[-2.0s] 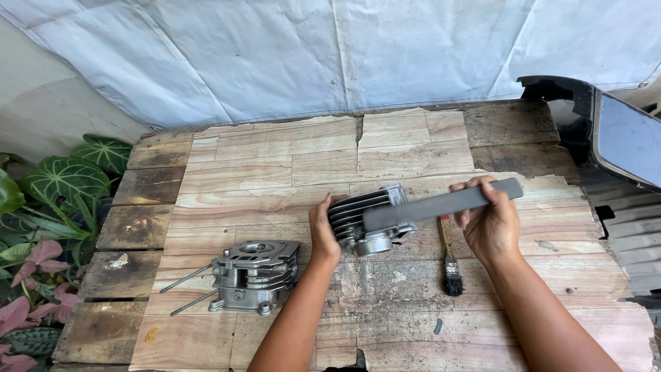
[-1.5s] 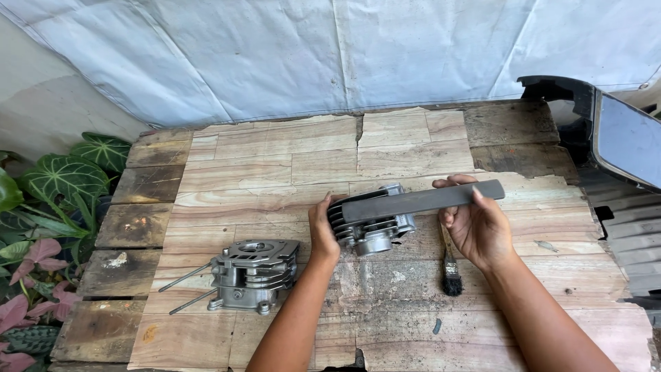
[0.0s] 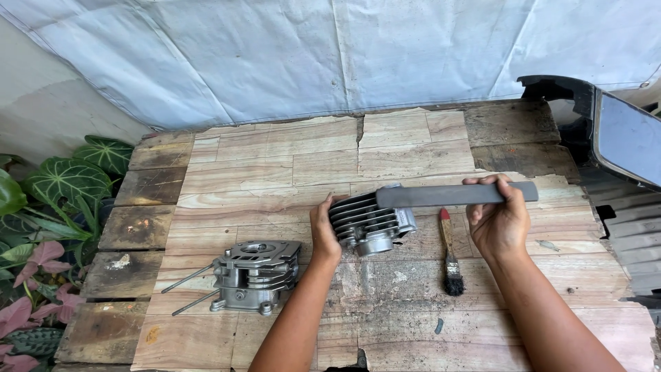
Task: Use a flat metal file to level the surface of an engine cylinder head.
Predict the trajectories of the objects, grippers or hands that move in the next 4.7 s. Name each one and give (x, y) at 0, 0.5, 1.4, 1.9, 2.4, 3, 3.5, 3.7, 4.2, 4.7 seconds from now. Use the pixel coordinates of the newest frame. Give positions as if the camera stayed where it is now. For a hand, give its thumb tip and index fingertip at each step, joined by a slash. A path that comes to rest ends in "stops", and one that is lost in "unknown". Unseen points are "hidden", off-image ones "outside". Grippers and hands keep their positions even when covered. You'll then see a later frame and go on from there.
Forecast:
long flat gray metal file: (456, 194) (439, 210) (414, 202) (423, 204) (424, 204) (415, 206) (420, 204) (412, 220) (426, 204) (430, 204)
left hand: (331, 198)/(347, 201) (333, 195)/(349, 200) (330, 198)/(344, 210) (333, 193)/(345, 207) (334, 196)/(351, 204) (349, 211)/(351, 202) (334, 183)/(359, 178) (327, 184)/(356, 177) (336, 189)/(357, 176) (340, 190)/(357, 179)
right hand: (503, 181)/(489, 181) (487, 186)/(473, 188) (457, 209)/(459, 200) (438, 210)/(432, 193) (427, 218)/(425, 192) (422, 219)/(418, 195) (424, 221)/(417, 199) (421, 230)/(411, 208) (428, 218)/(424, 201) (433, 220)/(431, 205)

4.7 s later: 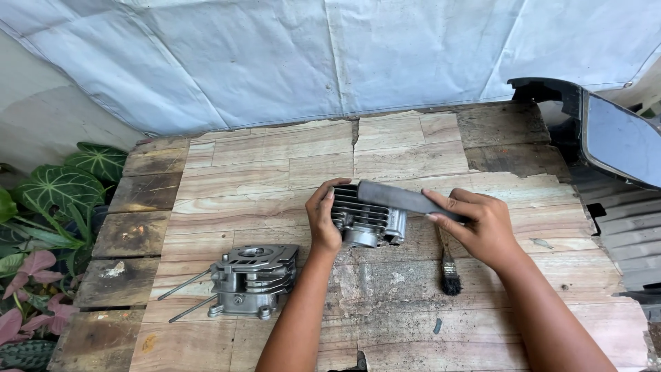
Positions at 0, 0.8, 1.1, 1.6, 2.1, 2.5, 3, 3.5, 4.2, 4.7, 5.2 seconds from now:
long flat gray metal file: (426, 204) (411, 221) (412, 226) (410, 216) (418, 206) (412, 222) (418, 206) (412, 228) (416, 205) (434, 174) (408, 208)
right hand: (429, 219)/(427, 204) (422, 227)/(415, 210) (418, 227)/(413, 211) (418, 229)/(414, 214) (421, 222)/(416, 201) (417, 231)/(410, 212) (421, 222)/(419, 203) (417, 227)/(412, 212) (420, 222)/(419, 209) (444, 210)/(437, 173) (452, 225)/(442, 201)

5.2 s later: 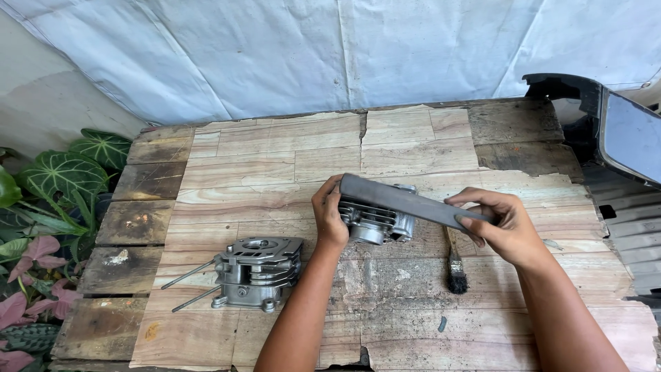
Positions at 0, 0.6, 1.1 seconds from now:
long flat gray metal file: (416, 205) (451, 197) (448, 213)
right hand: (461, 223)/(452, 199) (502, 180)/(487, 180) (501, 182)/(483, 186)

